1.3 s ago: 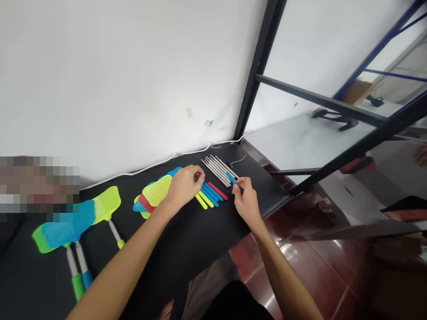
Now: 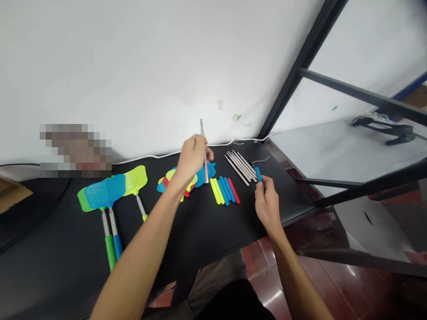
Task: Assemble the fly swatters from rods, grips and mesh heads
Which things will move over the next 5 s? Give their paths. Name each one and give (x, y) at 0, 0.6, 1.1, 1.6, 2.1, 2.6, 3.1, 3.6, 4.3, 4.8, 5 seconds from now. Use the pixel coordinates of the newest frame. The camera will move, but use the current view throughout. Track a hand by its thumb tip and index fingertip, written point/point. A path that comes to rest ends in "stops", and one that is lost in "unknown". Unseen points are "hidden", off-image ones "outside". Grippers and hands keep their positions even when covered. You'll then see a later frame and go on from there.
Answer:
blue plastic grip: (259, 178) (175, 198) (179, 201) (178, 203) (177, 203) (175, 202) (174, 203) (171, 205) (147, 220) (152, 199) hidden
telescopic metal rod: (204, 151) (121, 180) (121, 182) (120, 181) (135, 182) (132, 181) (134, 183) (136, 184) (154, 172) (177, 187) (174, 188)
left hand: (204, 138)/(209, 145) (113, 170)/(116, 174) (115, 175)/(119, 177) (116, 176)/(120, 177) (137, 181)/(140, 179) (135, 180)/(143, 179) (138, 180)/(147, 183) (142, 183)/(149, 187) (154, 188)/(167, 192) (159, 199)/(167, 192) (157, 198)/(162, 191)
right hand: (261, 184)/(257, 179) (172, 200)/(173, 203) (176, 207)/(175, 203) (177, 209)/(175, 204) (176, 208)/(173, 204) (176, 210)/(174, 202) (176, 210)/(175, 206) (174, 212)/(173, 215) (177, 194)/(180, 200) (188, 181)/(185, 181) (188, 185)/(184, 184)

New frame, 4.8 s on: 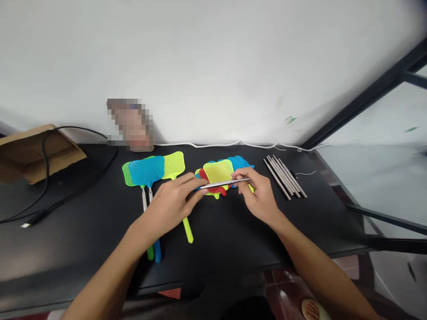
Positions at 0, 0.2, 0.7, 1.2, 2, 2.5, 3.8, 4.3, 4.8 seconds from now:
blue plastic grip: (195, 189) hidden hidden hidden hidden hidden (177, 212) (178, 226) (190, 241)
telescopic metal rod: (223, 183) (220, 183) (215, 185) (217, 176) (224, 189) (226, 178) (191, 163) (193, 178) (208, 194)
neon yellow mesh head: (219, 172) (219, 172) (219, 172) (219, 172) (219, 172) (219, 172) (214, 175) (222, 155) (237, 141)
left hand: (204, 191)/(210, 185) (201, 189)/(205, 183) (196, 189)/(200, 186) (181, 182)/(184, 179) (204, 194)/(208, 193) unknown
right hand: (238, 179)/(232, 179) (237, 184)/(233, 182) (239, 184)/(231, 189) (257, 172)/(255, 177) (242, 184)/(243, 199) (265, 168)/(263, 187) (217, 181)/(232, 178) (233, 159)/(232, 167) (236, 160)/(236, 159)

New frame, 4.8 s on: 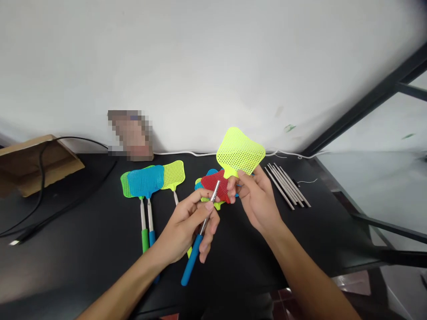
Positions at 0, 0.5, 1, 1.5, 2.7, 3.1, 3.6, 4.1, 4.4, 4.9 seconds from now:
blue plastic grip: (191, 260) (187, 259) (183, 260) (174, 264) (178, 264) (175, 275) (173, 269) (177, 268) (174, 271) (174, 270)
telescopic metal rod: (210, 206) (212, 208) (211, 208) (211, 204) (209, 209) (212, 215) stops
neon yellow mesh head: (240, 152) (239, 154) (238, 155) (237, 156) (237, 162) (240, 163) (238, 166) (239, 167) (238, 170) (238, 172)
left hand: (214, 203)/(217, 204) (217, 205)/(219, 204) (217, 204)/(218, 204) (216, 203)/(216, 205) (216, 201)/(223, 209) (217, 209)/(228, 217) stops
right hand: (239, 171)/(239, 170) (238, 175)/(238, 172) (237, 176)/(237, 174) (236, 178)/(236, 179) (251, 168)/(239, 166) (230, 185)/(229, 190) (228, 186)/(230, 189) (227, 186)/(230, 190) (226, 187)/(228, 192) (224, 188)/(227, 196)

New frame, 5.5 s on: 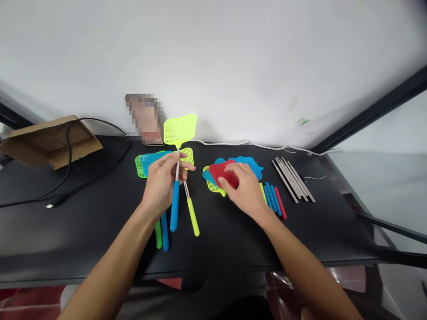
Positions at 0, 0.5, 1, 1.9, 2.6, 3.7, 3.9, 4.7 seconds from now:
blue plastic grip: (175, 206) (201, 216) (190, 214) stops
telescopic metal rod: (177, 166) (200, 179) (186, 171) stops
neon yellow mesh head: (180, 129) (200, 141) (187, 153) stops
red mesh head: (223, 173) (230, 174) (230, 175) (228, 166) (211, 166) (212, 172) (213, 174) (217, 181)
red plastic grip: (280, 203) (280, 203) (280, 203) (280, 203) (279, 196) (253, 194) (253, 194) (241, 195)
telescopic metal rod: hidden hidden hidden hidden hidden hidden (277, 170) (235, 178)
left hand: (185, 154)/(189, 158) (205, 170)/(200, 181) (200, 178)/(193, 186) (219, 180)/(213, 159) (210, 174)/(204, 163) (211, 174)/(208, 171) (212, 177)/(207, 169) (215, 180)/(218, 170)
right hand: (222, 177)/(223, 173) (225, 184)/(227, 174) (226, 185)/(228, 174) (244, 168)/(232, 164) (281, 201)/(284, 205) (275, 180)/(276, 181) (283, 179)/(285, 181) (244, 193)/(245, 200)

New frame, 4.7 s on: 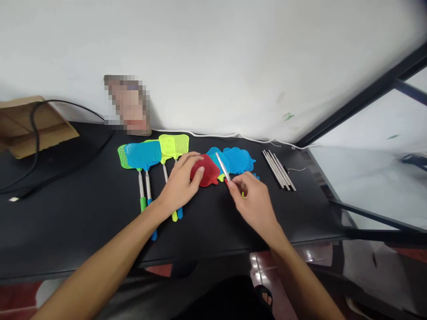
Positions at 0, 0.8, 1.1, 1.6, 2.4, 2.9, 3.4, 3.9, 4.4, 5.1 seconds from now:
red plastic grip: (229, 184) (236, 189) (214, 180) (211, 188) (215, 190) (216, 189) (216, 187) (212, 189) (199, 205) (160, 173)
telescopic metal rod: (223, 168) (197, 171) (185, 160) (181, 158) (181, 157) (183, 158) (195, 165) (197, 166) (199, 166) (207, 179)
left hand: (204, 170)/(208, 161) (193, 153)/(196, 155) (178, 144)/(180, 145) (172, 142)/(175, 143) (176, 144)/(178, 143) (182, 148)/(183, 147) (205, 166)/(204, 165) (205, 167)/(205, 167) (207, 168)/(211, 171) (208, 180)/(209, 180)
right hand: (232, 182)/(233, 189) (235, 190)/(236, 194) (216, 183)/(213, 180) (210, 192)/(205, 191) (211, 190)/(209, 186) (210, 191)/(209, 187) (212, 187)/(210, 187) (211, 187)/(210, 191) (214, 180)/(211, 188) (214, 183)/(209, 185)

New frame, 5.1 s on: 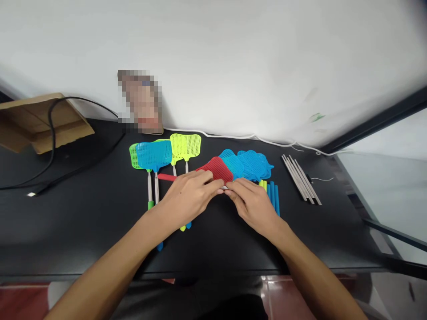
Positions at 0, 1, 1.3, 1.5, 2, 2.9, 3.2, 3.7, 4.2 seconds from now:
red plastic grip: (169, 178) (162, 172) (170, 179) (170, 174) (199, 169) (193, 177) (194, 172) (196, 172) hidden
telescopic metal rod: (220, 187) (225, 183) (224, 189) (224, 186) (228, 170) (232, 171) (237, 169) (233, 169) (233, 169)
left hand: (222, 188)/(222, 187) (211, 180)/(215, 179) (218, 188)/(221, 189) (218, 187)/(217, 185) (197, 172)/(198, 171) (198, 177)/(204, 176) (199, 176)/(201, 174) (201, 175)/(200, 174) (201, 171)/(201, 169)
right hand: (228, 191)/(221, 193) (238, 187)/(229, 187) (231, 192)/(222, 192) (233, 190)/(225, 191) (258, 172)/(252, 176) (267, 170)/(260, 172) (273, 168)/(265, 169) (268, 170)/(261, 172) (265, 173)/(260, 176)

